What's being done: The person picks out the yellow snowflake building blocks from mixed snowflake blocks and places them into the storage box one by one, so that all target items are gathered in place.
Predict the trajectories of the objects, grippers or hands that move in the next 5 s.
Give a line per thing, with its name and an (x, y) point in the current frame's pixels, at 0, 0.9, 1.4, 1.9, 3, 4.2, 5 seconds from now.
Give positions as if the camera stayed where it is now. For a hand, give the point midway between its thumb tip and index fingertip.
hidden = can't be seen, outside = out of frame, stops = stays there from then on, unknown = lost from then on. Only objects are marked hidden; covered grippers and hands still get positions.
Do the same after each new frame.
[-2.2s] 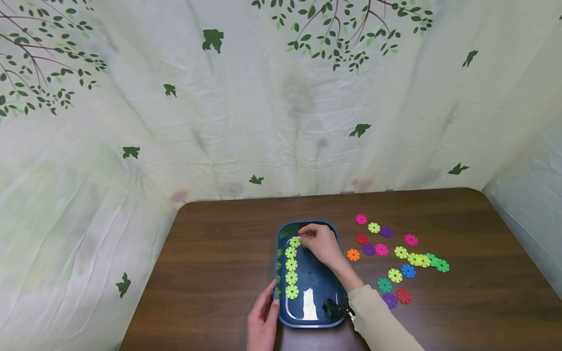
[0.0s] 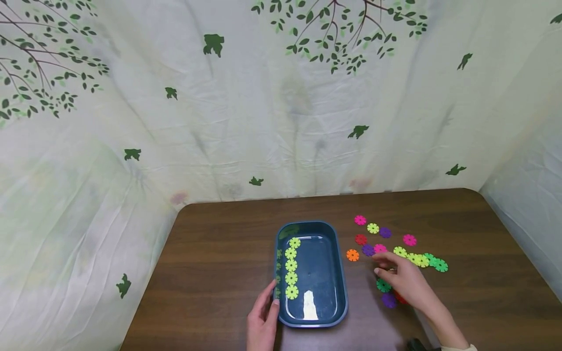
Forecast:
yellow snowflake block: hidden (393, 275) (393, 275) (394, 274) (378, 267) (356, 269) (333, 269)
right hand: (365, 264) (384, 274) (384, 275) (383, 275) (372, 264) (349, 263) (325, 263)

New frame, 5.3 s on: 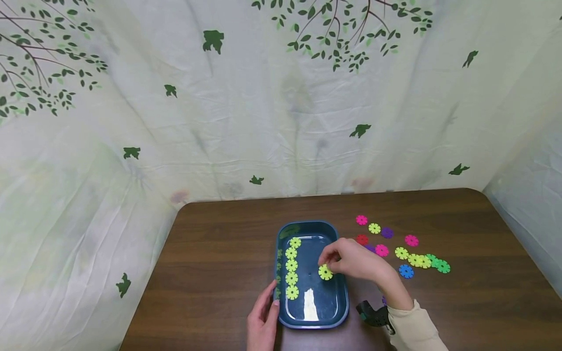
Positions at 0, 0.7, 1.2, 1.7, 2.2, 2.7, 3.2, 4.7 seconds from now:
yellow snowflake block: (325, 272) (308, 277) (306, 281) (307, 289) stops
right hand: (317, 266) (298, 270) (295, 276) (294, 284) (294, 281) (293, 265) (303, 250) (363, 227)

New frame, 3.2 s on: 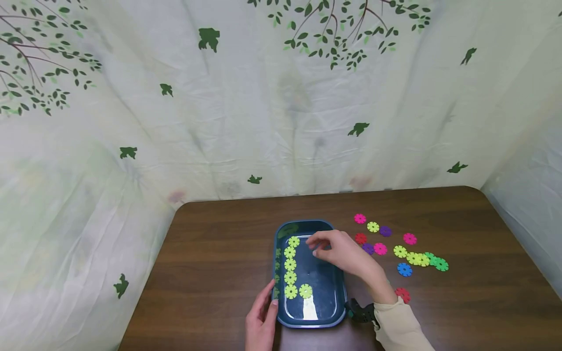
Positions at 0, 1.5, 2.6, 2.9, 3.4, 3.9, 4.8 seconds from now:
yellow snowflake block: (372, 227) (372, 227) (374, 230) (374, 232) (372, 235) (368, 238) (356, 238)
right hand: (301, 249) (361, 226) (362, 230) (364, 230) (363, 233) (361, 236) (349, 236)

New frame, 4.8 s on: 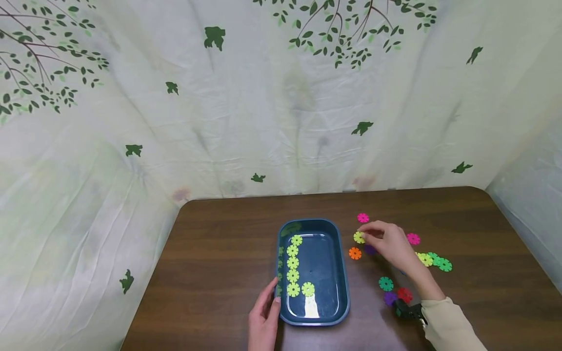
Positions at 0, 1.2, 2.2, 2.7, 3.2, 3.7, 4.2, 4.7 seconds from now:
yellow snowflake block: (359, 237) (335, 247) (315, 262) (306, 267) (306, 272) stops
right hand: (353, 235) (326, 242) (306, 257) (298, 262) (296, 267) (296, 267) (296, 261) (303, 255)

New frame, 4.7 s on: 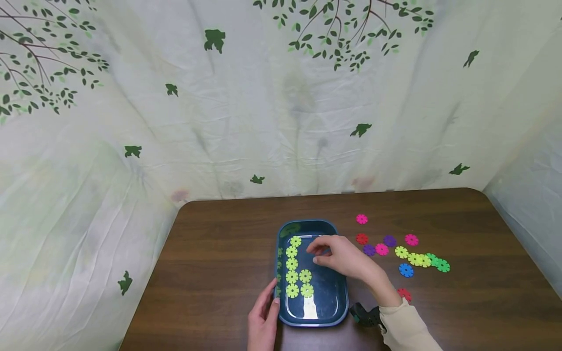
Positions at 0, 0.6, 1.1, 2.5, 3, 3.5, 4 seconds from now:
yellow snowflake block: (414, 258) (414, 258) hidden (414, 259) (405, 254) (385, 248) (367, 244)
right hand: (302, 256) (333, 255) (369, 258) (405, 259) (397, 254) (378, 248) (362, 245)

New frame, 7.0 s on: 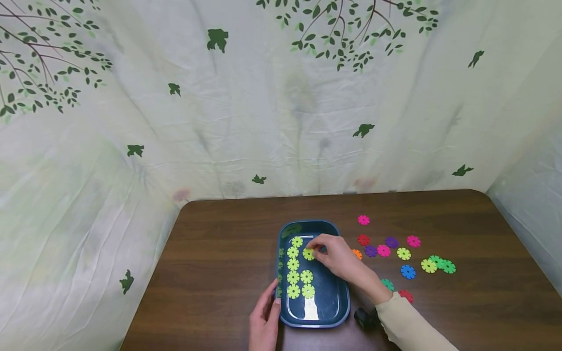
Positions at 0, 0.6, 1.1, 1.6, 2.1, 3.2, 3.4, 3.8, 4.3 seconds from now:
right hand: (301, 252) (298, 251) (295, 254) (295, 255) (290, 251) (331, 261) (344, 265) (373, 272) (405, 271)

